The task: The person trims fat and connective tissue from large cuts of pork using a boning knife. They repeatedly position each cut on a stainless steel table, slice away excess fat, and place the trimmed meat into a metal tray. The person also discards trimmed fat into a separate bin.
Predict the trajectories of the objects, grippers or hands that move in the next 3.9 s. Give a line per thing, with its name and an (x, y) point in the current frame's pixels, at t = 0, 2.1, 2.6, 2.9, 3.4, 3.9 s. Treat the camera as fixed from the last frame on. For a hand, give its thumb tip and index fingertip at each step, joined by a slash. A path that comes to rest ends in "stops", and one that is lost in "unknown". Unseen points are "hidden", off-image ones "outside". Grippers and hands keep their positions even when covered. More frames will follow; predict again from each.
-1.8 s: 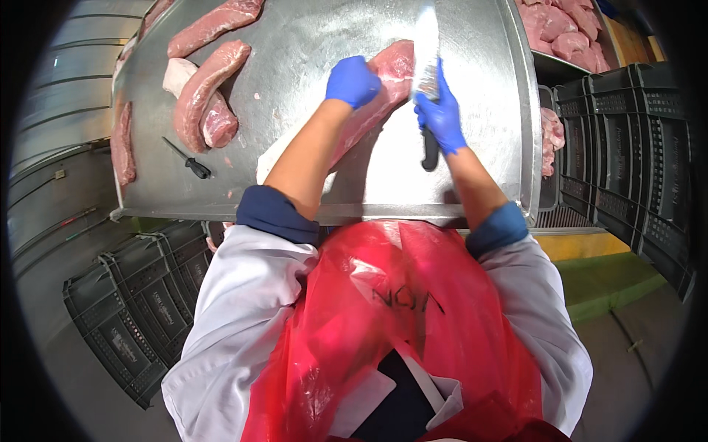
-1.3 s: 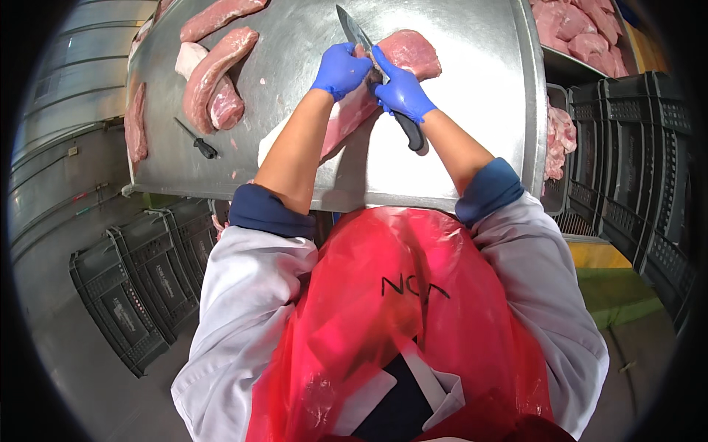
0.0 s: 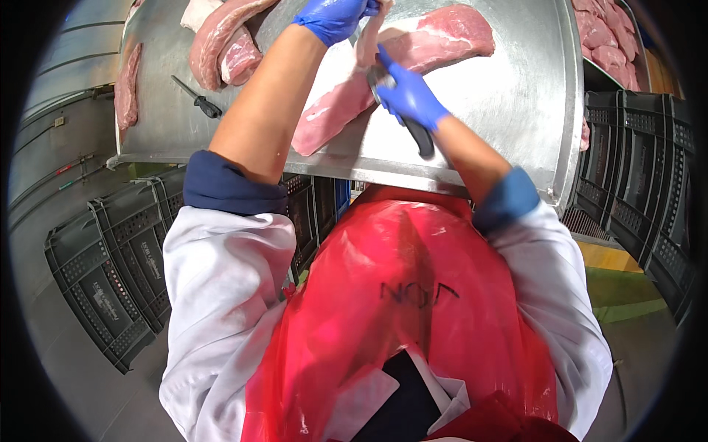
large black-handled knife: (389, 94) (300, 140) (470, 104) (570, 177) (514, 132) (491, 122)
wide strip of pork fat: (370, 35) hidden hidden (451, 91) (443, 119) (429, 98)
right hand: (385, 98)/(384, 59) (303, 146)/(293, 114) (459, 112)/(466, 84) (566, 173)/(577, 148) (528, 167)/(526, 139) (508, 157)/(506, 129)

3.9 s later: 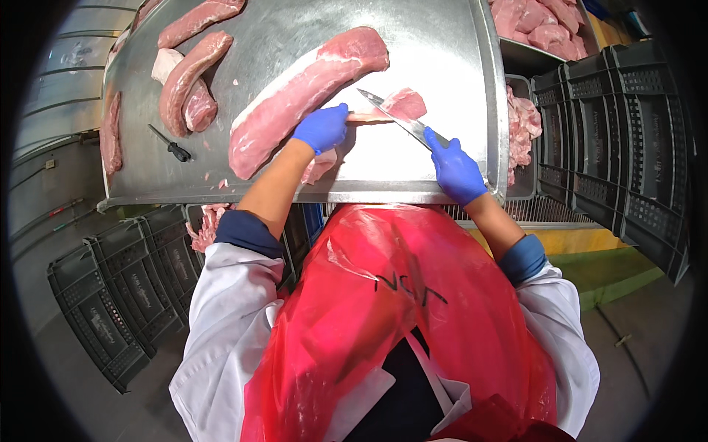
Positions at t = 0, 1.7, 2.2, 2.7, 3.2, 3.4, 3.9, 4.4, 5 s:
large black-handled knife: (414, 128) (391, 78) (363, 67) (385, 140) (385, 51) (360, 45) (334, 62) (351, 124) (331, 93)
long pork loin with fat cap: (301, 94) (298, 100) (295, 104) (310, 104) (324, 91) (322, 93) (315, 96) (302, 105) (302, 105)
long thin strip of pork trimming: hidden hidden hidden hidden hidden hidden (318, 50) (293, 69) (279, 95)
left hand: (340, 124)/(340, 118) (244, 179)/(239, 171) (261, 155)/(241, 135) (291, 137)/(277, 115) (329, 61)/(326, 61) (325, 58)/(321, 60) (321, 56)/(318, 57) (301, 47)/(301, 51) (278, 89)/(279, 71)
right hand: (436, 157)/(429, 131) (396, 90)/(398, 65) (362, 77)/(362, 50) (392, 152)/(390, 111) (385, 61)/(390, 30) (361, 55)/(366, 26) (344, 76)/(333, 53) (346, 120)/(336, 89) (335, 107)/(334, 71)

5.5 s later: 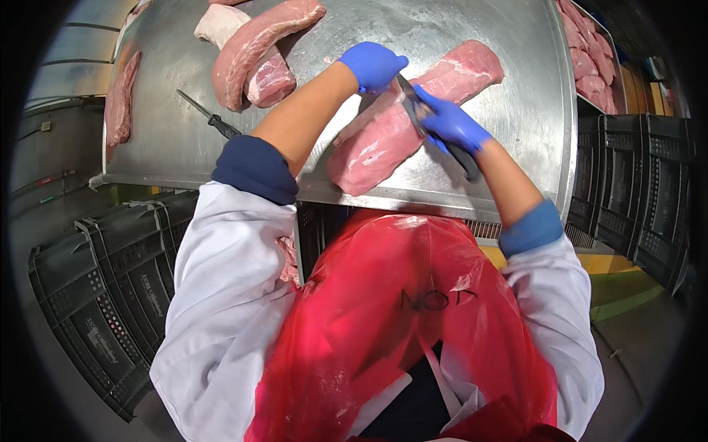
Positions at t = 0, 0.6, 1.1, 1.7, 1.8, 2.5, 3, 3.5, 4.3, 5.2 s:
large black-handled knife: (420, 117) (422, 169) (364, 163) (508, 151) (524, 162) (500, 111) (474, 71) (510, 149) (476, 89) (477, 145)
long pork loin with fat cap: (409, 116) (409, 116) (409, 116) (409, 116) (409, 116) (409, 116) (424, 142) (426, 139) (424, 116) (410, 123)
long thin strip of pork trimming: (376, 108) (351, 111) (360, 136) (666, 214) (666, 214) hidden hidden hidden hidden hidden
left hand: (383, 80)/(392, 71) (355, 70)/(368, 60) (373, 30)/(374, 17) (500, 34)/(477, 20) (425, 36)/(412, 42) (420, 85)/(408, 79) (415, 156)/(413, 140) (413, 154)/(413, 136) (432, 81)/(428, 87) (430, 69)/(429, 73)
right hand: (429, 123)/(416, 90) (423, 167)/(408, 133) (362, 174)/(339, 159) (507, 177)/(508, 138) (524, 189)/(529, 152) (500, 132)/(509, 98) (478, 83)/(474, 49) (527, 178)/(510, 137) (478, 108)/(482, 75) (477, 139)/(461, 105)

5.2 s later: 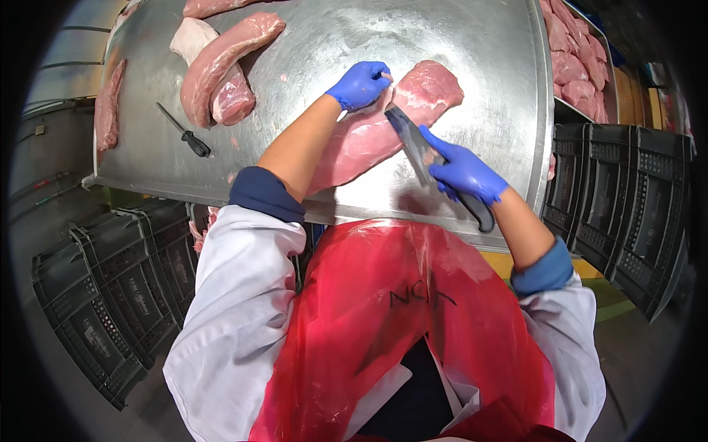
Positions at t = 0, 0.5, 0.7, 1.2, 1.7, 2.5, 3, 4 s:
large black-handled knife: (431, 166) (457, 162) (411, 115) (370, 147) (319, 212) (362, 151) (355, 165) (532, 226)
long pork loin with fat cap: (376, 130) (376, 130) (368, 136) (343, 143) (343, 143) (356, 139) (394, 103) (395, 98)
small strip of pork trimming: (386, 91) (371, 107) (366, 107) (350, 119) (211, 155) hidden hidden hidden
left hand: (391, 82)/(391, 86) (363, 101)/(367, 100) (360, 109)/(361, 107) (343, 108)/(349, 106) (198, 166)/(196, 135) (325, 179)/(316, 140) (298, 116)/(286, 95) (388, 125)/(370, 81)
right hand: (430, 161)/(419, 122) (459, 185)/(461, 140) (409, 125)/(422, 91) (366, 157)/(367, 118) (326, 219)/(314, 181) (373, 170)/(365, 131) (372, 192)/(365, 152) (524, 246)/(545, 221)

